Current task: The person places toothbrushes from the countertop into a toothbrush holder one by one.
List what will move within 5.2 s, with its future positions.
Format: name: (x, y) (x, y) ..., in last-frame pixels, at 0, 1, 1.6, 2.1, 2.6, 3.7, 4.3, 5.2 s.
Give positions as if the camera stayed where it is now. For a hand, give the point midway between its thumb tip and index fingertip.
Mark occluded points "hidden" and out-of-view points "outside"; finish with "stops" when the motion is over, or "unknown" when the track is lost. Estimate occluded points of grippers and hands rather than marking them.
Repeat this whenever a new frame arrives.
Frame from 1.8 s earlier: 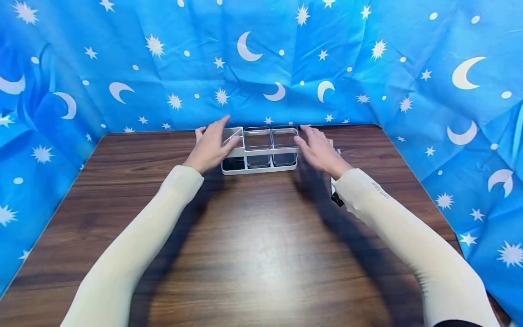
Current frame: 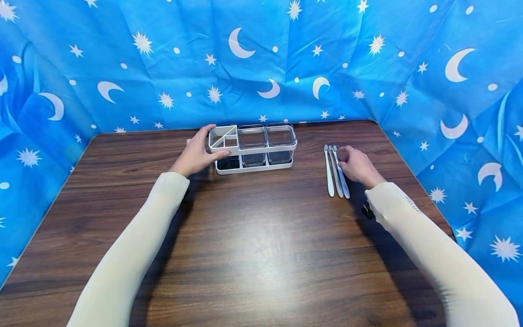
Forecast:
pale lavender toothbrush: (341, 172) (341, 172) (344, 167) (342, 148) (324, 134) (281, 120) (253, 117) (228, 123)
right hand: (338, 156) (339, 160) (341, 163) (341, 144) (321, 133) (277, 122) (248, 119) (222, 125)

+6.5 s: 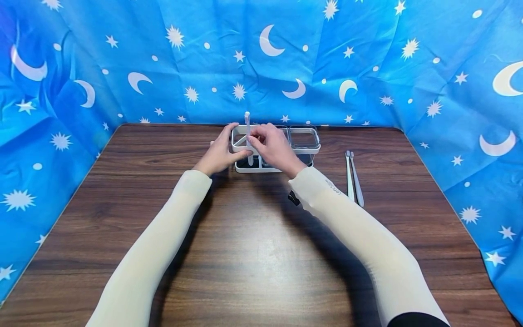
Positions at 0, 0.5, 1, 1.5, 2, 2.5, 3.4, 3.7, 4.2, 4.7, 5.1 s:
gray toothbrush: (355, 177) (355, 177) (355, 177) (355, 177) (355, 177) (355, 177) (355, 177) (355, 177) (369, 180) (369, 180) (376, 172)
right hand: (244, 139) (243, 144) (253, 137) (279, 137) (303, 135) (329, 139) (352, 153) (355, 162) (355, 168) (356, 169) (360, 164)

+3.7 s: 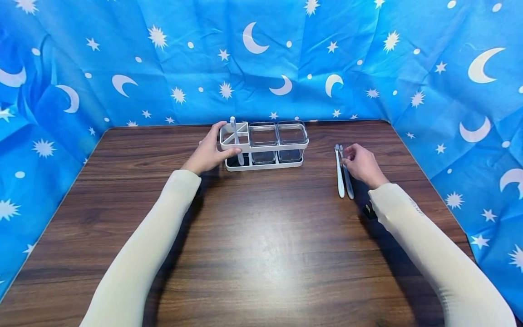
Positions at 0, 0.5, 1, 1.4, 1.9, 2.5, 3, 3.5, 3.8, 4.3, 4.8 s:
gray toothbrush: (346, 172) (347, 171) (348, 171) (352, 162) (347, 141) (334, 130) (318, 116) (295, 108) (281, 108) (260, 112) (249, 118)
right hand: (343, 156) (343, 162) (344, 163) (348, 158) (343, 139) (331, 129) (313, 119) (289, 111) (277, 111) (257, 113) (244, 120)

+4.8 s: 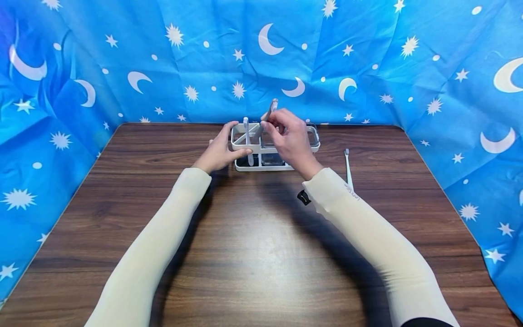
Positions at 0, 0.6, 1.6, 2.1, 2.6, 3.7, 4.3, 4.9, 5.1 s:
gray toothbrush: (266, 123) (259, 132) (255, 140) stops
right hand: (259, 122) (252, 131) (249, 140) (252, 140) (264, 135) (309, 126) (324, 129) (337, 140) (340, 145)

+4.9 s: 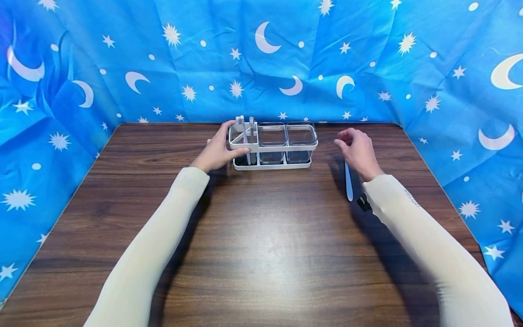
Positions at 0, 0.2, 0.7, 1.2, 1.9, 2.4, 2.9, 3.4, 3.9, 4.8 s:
white toothbrush: (348, 175) (348, 175) (348, 175) (348, 174) (348, 174) (349, 169) (348, 152) (339, 135) (322, 118) (276, 117)
right hand: (335, 138) (338, 143) (344, 158) (345, 165) (345, 169) (345, 164) (345, 146) (336, 130) (318, 117) (270, 117)

